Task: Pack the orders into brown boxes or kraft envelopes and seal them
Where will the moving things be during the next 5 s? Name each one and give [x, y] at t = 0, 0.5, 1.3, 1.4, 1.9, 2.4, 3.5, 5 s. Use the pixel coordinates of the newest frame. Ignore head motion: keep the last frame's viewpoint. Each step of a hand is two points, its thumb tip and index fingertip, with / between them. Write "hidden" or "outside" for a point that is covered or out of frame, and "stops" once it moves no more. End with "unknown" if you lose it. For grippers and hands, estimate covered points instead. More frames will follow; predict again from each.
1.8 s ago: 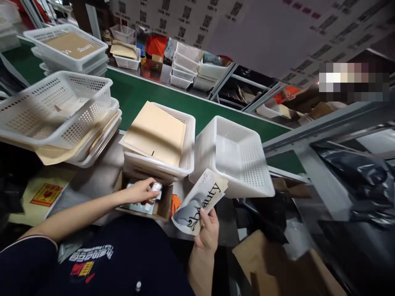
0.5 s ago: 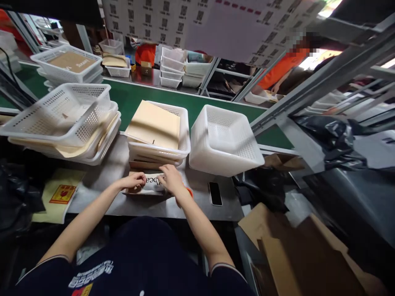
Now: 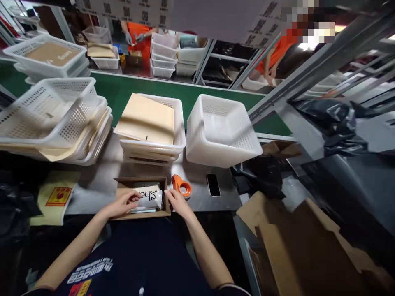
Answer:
brown cardboard box: [143, 200] [143, 198] [140, 194] [141, 191] [141, 189] [143, 195] [151, 202] [155, 206]
orange tape dispenser: [181, 187] [181, 187] [181, 187] [181, 187] [180, 188] [186, 194] [156, 205] hidden
left hand: [139, 203]/[141, 197] [134, 212]/[142, 201] [131, 194]/[127, 177] [130, 194]/[127, 181] [127, 181]/[120, 174] [131, 189]/[129, 181] [138, 191]/[137, 187] [131, 196]/[132, 195]
right hand: [164, 191]/[170, 199] [148, 208]/[152, 205] [153, 194]/[158, 178] [153, 195]/[157, 182] [173, 195]/[179, 192] [186, 201]/[183, 198] [157, 214]/[157, 209] unknown

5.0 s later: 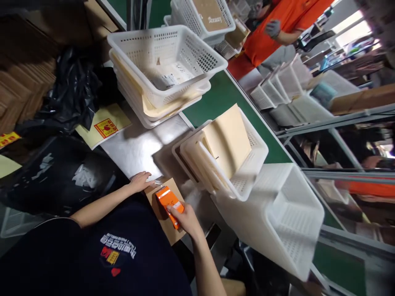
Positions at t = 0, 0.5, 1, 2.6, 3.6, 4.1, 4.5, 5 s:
brown cardboard box: [168, 210] [167, 213] [169, 206] [162, 187] [169, 196] [175, 194] stops
orange tape dispenser: hidden hidden [191, 235] [201, 228] stops
white shipping label: [175, 76] [175, 76] [175, 76] [175, 76] [175, 76] [175, 76] [174, 64] [186, 197]
left hand: [155, 181]/[154, 179] [157, 184]/[159, 181] [158, 196]/[166, 181] [159, 230]/[167, 235] [171, 160]/[174, 153] unknown

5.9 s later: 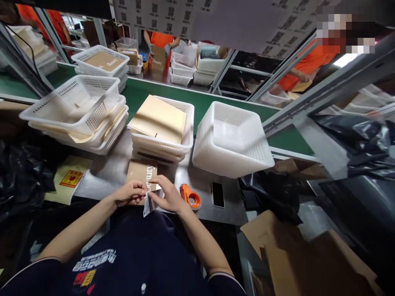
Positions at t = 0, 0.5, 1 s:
white shipping label: [151, 203] [143, 197] [139, 185]
left hand: [148, 194]/[144, 195] [137, 208]/[132, 210] unknown
right hand: [149, 194]/[146, 187] [148, 178]/[148, 180] [135, 176]/[139, 165]

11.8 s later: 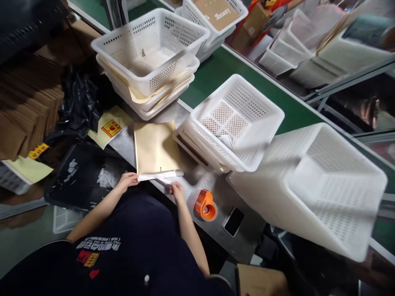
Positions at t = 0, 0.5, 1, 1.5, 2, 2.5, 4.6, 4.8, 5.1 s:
white adhesive liner strip: [163, 183] [174, 191] hidden hidden hidden hidden hidden hidden hidden
left hand: [141, 175]/[138, 176] [142, 180]/[141, 168] unknown
right hand: [170, 180]/[171, 188] [187, 194]/[187, 199] [170, 173]/[171, 159] [170, 168]/[164, 159] [169, 175]/[165, 166] [162, 180]/[162, 170] [228, 134]/[223, 127] [221, 143]/[218, 135] [220, 138]/[222, 136]

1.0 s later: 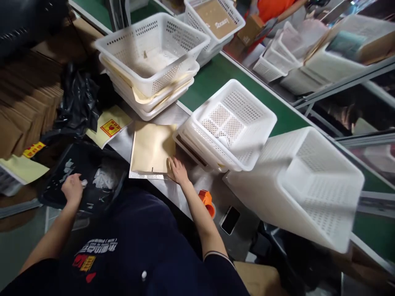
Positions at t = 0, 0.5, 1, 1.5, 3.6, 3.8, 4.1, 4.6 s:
white shipping label: [223, 141] [223, 141] [223, 141] [223, 141] [223, 141] [217, 139] [222, 142] [206, 173]
right hand: [169, 172]/[170, 158] [169, 167]/[163, 159] [168, 174]/[165, 166] [161, 180]/[161, 170] [226, 134]/[222, 127] [219, 143]/[216, 135] [219, 138]/[220, 136] [212, 159]/[211, 163]

